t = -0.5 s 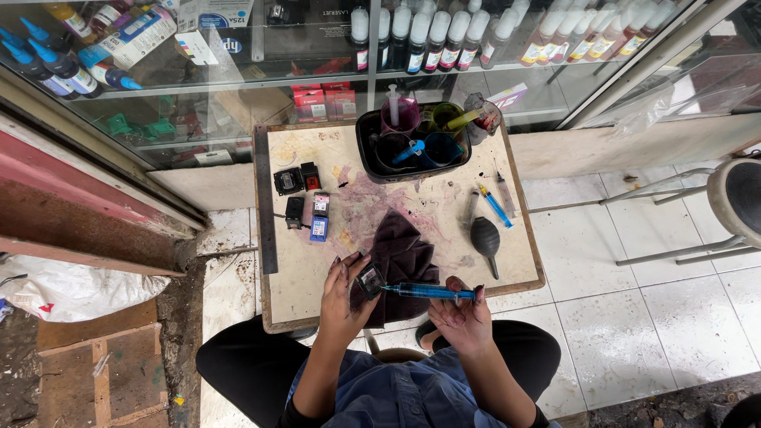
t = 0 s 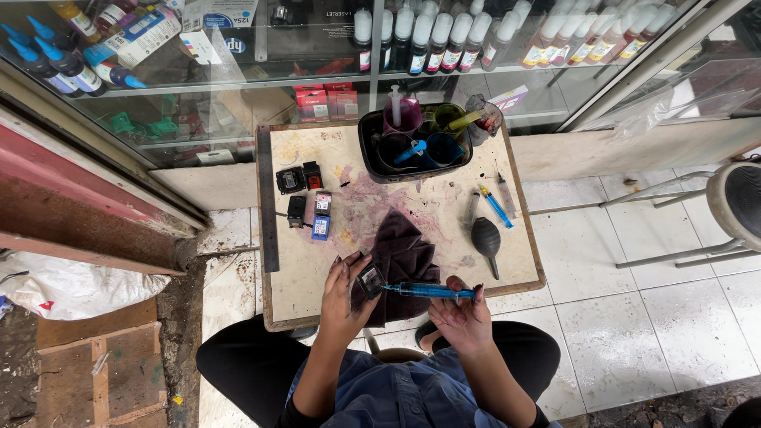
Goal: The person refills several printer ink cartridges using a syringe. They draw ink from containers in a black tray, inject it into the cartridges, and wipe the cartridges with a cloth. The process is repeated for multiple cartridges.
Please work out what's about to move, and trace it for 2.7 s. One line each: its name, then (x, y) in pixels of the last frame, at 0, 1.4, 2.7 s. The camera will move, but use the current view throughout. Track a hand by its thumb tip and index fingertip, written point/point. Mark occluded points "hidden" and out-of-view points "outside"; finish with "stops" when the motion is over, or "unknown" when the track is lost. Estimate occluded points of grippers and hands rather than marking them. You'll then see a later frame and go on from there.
blue ink syringe: (430, 291) (432, 290) (485, 278)
black ink cartridge: (370, 281) (371, 281) (358, 300)
left hand: (380, 286)/(345, 258) (380, 285)/(347, 259) (373, 309)/(340, 270)
right hand: (482, 287)/(458, 289) (480, 287)/(460, 288) (514, 284)/(501, 278)

